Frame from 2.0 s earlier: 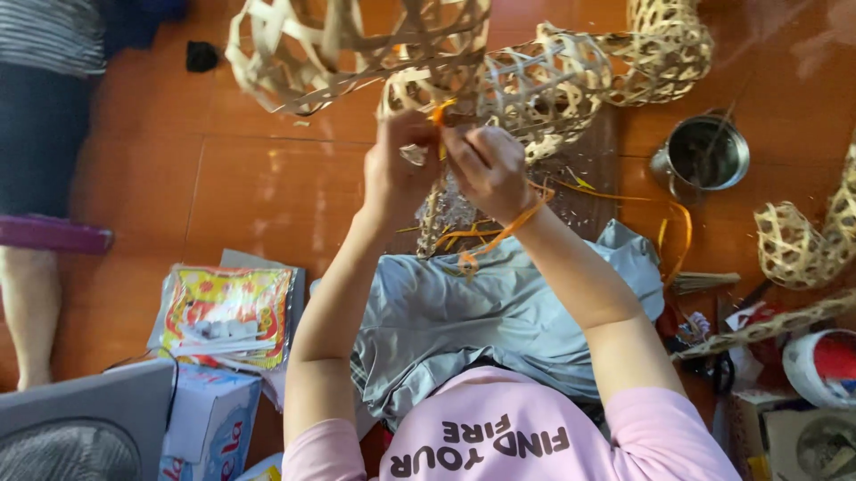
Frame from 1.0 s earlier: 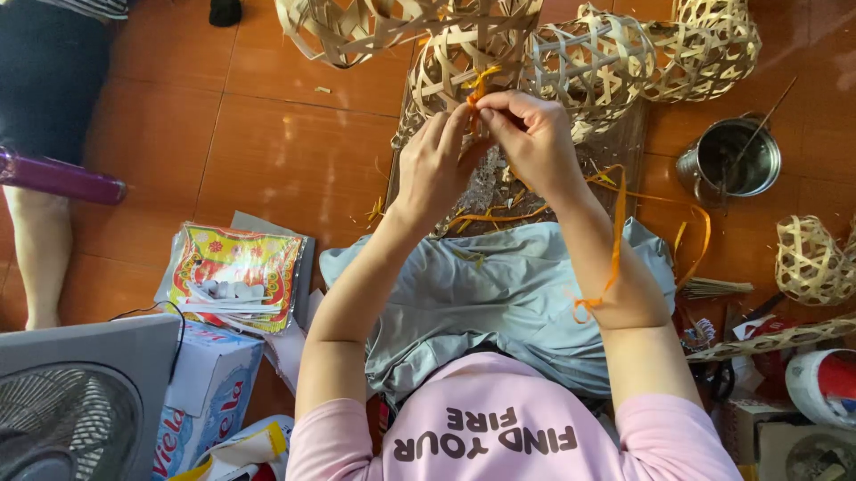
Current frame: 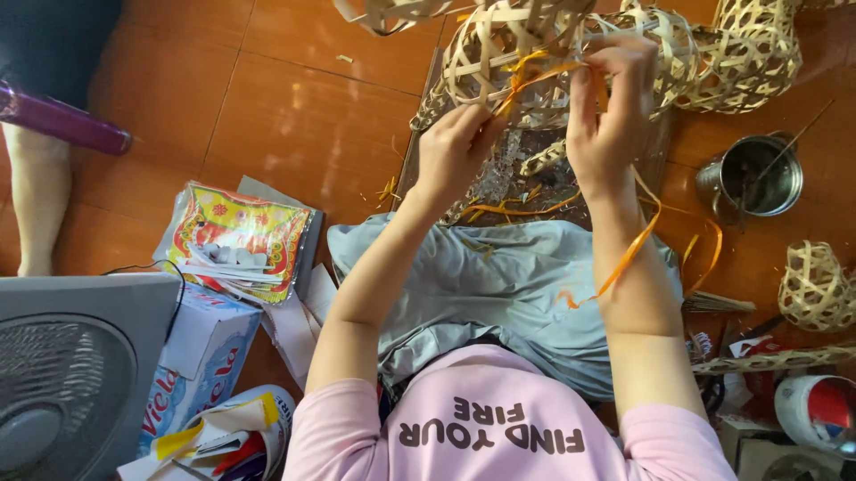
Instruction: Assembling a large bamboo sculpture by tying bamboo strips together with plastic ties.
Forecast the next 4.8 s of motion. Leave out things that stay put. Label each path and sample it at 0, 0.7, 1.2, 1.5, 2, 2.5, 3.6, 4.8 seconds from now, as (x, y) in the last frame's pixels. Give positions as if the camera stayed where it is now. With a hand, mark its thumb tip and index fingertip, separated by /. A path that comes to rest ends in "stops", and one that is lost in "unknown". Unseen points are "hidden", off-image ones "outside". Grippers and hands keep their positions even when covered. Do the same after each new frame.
woven bamboo animal sculpture: (548, 51) (553, 58) (553, 60) (555, 76) (494, 66) (507, 100) (520, 71) (516, 69)
red-handled scissors: hidden hidden hidden hidden hidden (671, 325) (583, 279) (474, 156)
orange plastic tie: (642, 227) (627, 234) (629, 239) (612, 281) (483, 268) (449, 181) (457, 105) (428, 110)
left hand: (493, 115)/(487, 112) (430, 53)/(431, 45) (434, 105)/(424, 89) (459, 131)/(446, 131) (426, 94)/(414, 83) (419, 102)/(415, 103) (438, 124)/(431, 122) (413, 109)/(417, 107)
right hand: (576, 63)/(588, 64) (562, 80)/(564, 60) (563, 83)/(570, 73) (534, 148)/(546, 134) (499, 309)/(494, 298) (674, 340)/(684, 330) (572, 273)/(560, 256) (479, 185)/(470, 183)

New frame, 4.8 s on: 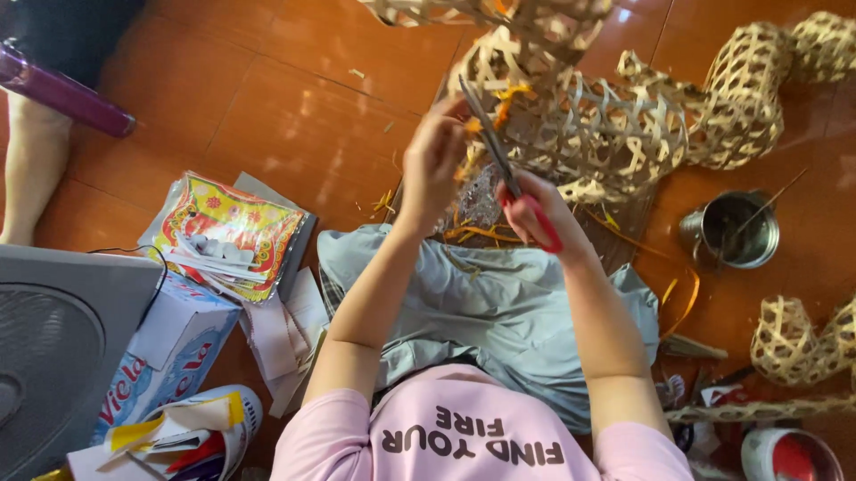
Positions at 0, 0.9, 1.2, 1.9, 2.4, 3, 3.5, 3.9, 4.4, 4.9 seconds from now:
woven bamboo animal sculpture: (562, 107) (586, 160) (531, 127) (638, 136) (623, 210) (668, 179) (641, 121) (672, 138) (668, 147) (643, 155)
red-handled scissors: (511, 180) (612, 448) hidden hidden hidden hidden hidden hidden hidden hidden
left hand: (462, 131)/(464, 130) (460, 145)/(484, 158) (443, 149)/(464, 140) (399, 164)/(417, 142) (370, 157)/(391, 140) (436, 136)/(458, 128) (455, 124)/(472, 123) (495, 131)/(511, 140) (489, 134)/(503, 137) (479, 190)/(479, 160)
right hand: (517, 208)/(503, 205) (626, 435)/(632, 434) (643, 315)/(651, 302) (641, 233)/(655, 219) (647, 234)/(660, 219) (652, 214)/(658, 205) (612, 246)/(614, 232) (580, 236)/(586, 230) (585, 228)/(586, 230) (583, 236)/(600, 224)

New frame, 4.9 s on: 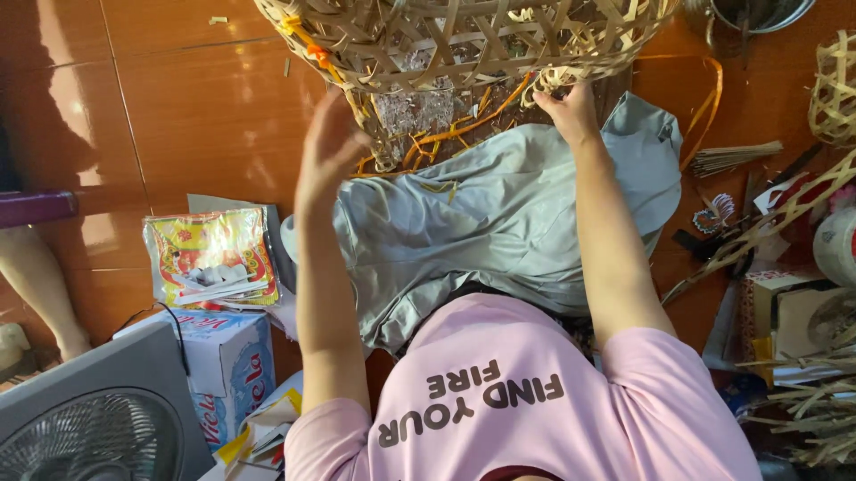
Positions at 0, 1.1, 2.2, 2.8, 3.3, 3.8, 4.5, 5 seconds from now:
woven bamboo animal sculpture: (461, 40) outside outside outside (390, 69) (363, 110) (388, 9) (388, 9)
long orange plastic tie: (675, 57) (675, 57) (515, 138) (506, 131) (525, 141) (533, 122) (551, 79) (551, 79)
orange plastic tie: hidden hidden hidden hidden hidden (429, 146) (423, 135) (407, 185)
left hand: (360, 127)/(345, 85) (394, 185)/(390, 177) (383, 178)/(389, 174) (394, 128)/(360, 84) (403, 63)/(383, 30) (400, 82)/(394, 73) (377, 191)/(373, 184) (433, 187)/(433, 178)
right hand: (536, 90)/(553, 62) (495, 123)/(488, 101) (476, 194)/(475, 190) (500, 184)/(500, 180) (565, 164)/(559, 162) unknown

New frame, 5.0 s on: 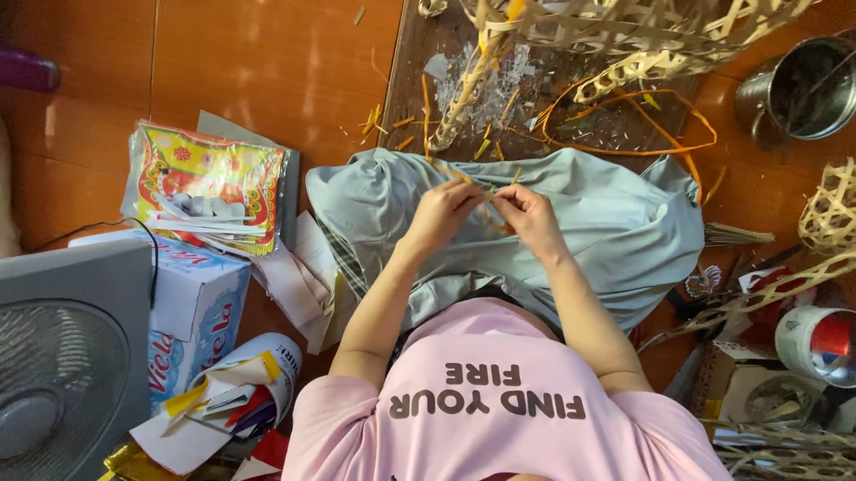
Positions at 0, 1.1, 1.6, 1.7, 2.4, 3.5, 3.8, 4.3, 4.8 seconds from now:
woven bamboo animal sculpture: (602, 27) (602, 27) outside outside outside outside outside outside outside
orange plastic tie: (484, 195) (475, 115) (500, 73) (503, 73) (485, 69) (477, 81) (489, 90) (474, 138) (500, 191)
left hand: (480, 202)/(483, 194) (443, 85)/(436, 64) (470, 81)/(465, 48) (472, 80)/(466, 47) (468, 79)/(463, 44) (458, 36)/(458, 31) (444, 70)/(444, 69) (479, 91)/(476, 74) (532, 34)/(518, 27)
right hand: (495, 201)/(492, 202) (491, 92)/(501, 105) (504, 77)/(516, 92) (505, 78)/(517, 93) (488, 46)/(499, 53) (488, 74)/(504, 71) (489, 73)/(496, 87) (479, 104)/(480, 96) (559, 35)/(571, 33)

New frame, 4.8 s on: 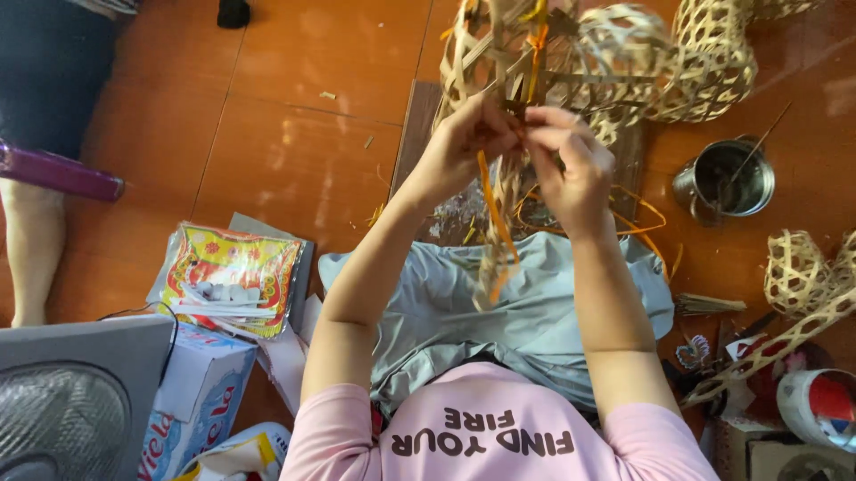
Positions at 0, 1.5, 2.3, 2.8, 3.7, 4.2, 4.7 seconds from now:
woven bamboo animal sculpture: (548, 64) (516, 89) (519, 98) (518, 91) (490, 112) (477, 77) (533, 86)
orange plastic tie: (492, 200) (482, 256) (596, 210) (588, 212) (486, 184) (472, 208) (489, 173)
left hand: (509, 137)/(499, 133) (494, 192)/(481, 180) (481, 192)/(491, 178) (475, 182)/(475, 135) (460, 223)/(455, 217) (482, 169)/(472, 143) (482, 151)/(479, 123)
right hand: (526, 137)/(534, 134) (488, 189)/(500, 176) (499, 176)/(504, 149) (484, 188)/(483, 171) (504, 179)/(514, 183) (485, 275)/(481, 256) (528, 275)/(528, 254)

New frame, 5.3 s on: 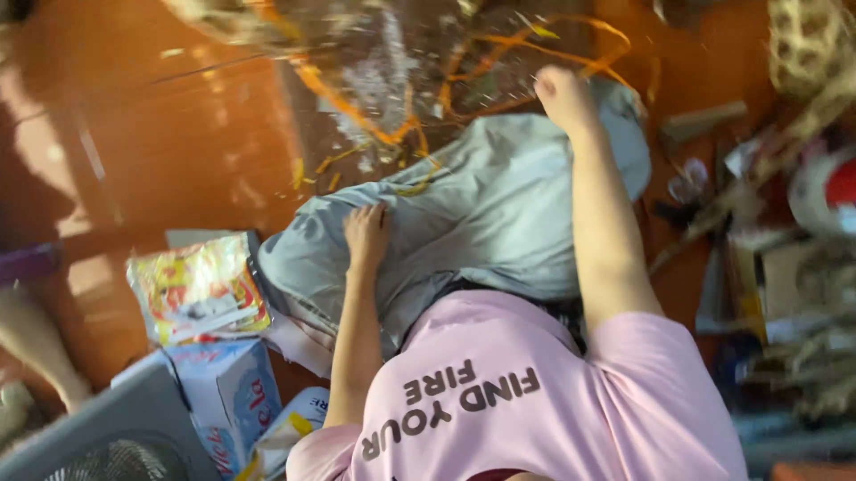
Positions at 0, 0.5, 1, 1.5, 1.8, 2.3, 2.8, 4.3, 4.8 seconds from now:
woven bamboo animal sculpture: (254, 20) (254, 20) (254, 20) (254, 20) (254, 20) (254, 20) (254, 20) outside outside
red-handled scissors: hidden hidden hidden hidden hidden (650, 171) (423, 146) hidden hidden
orange plastic tie: (354, 114) (354, 114) (354, 114) (354, 114) (340, 122) (360, 126) (331, 106) hidden hidden
left hand: (385, 212)/(383, 207) (384, 212)/(383, 210) (385, 213)/(382, 213) (316, 119)/(315, 121) (299, 83)/(283, 88) (307, 84)/(296, 85) (292, 91)/(310, 88) (401, 123)/(385, 107) (317, 138)/(250, 110)
right hand: (542, 85)/(544, 85) (652, 188)/(656, 191) (602, 254)/(603, 258) (596, 256)/(600, 250) (610, 254)/(617, 240) (619, 182)/(623, 167) (432, 180)/(427, 156) (518, 145)/(521, 113) (391, 119)/(383, 100)

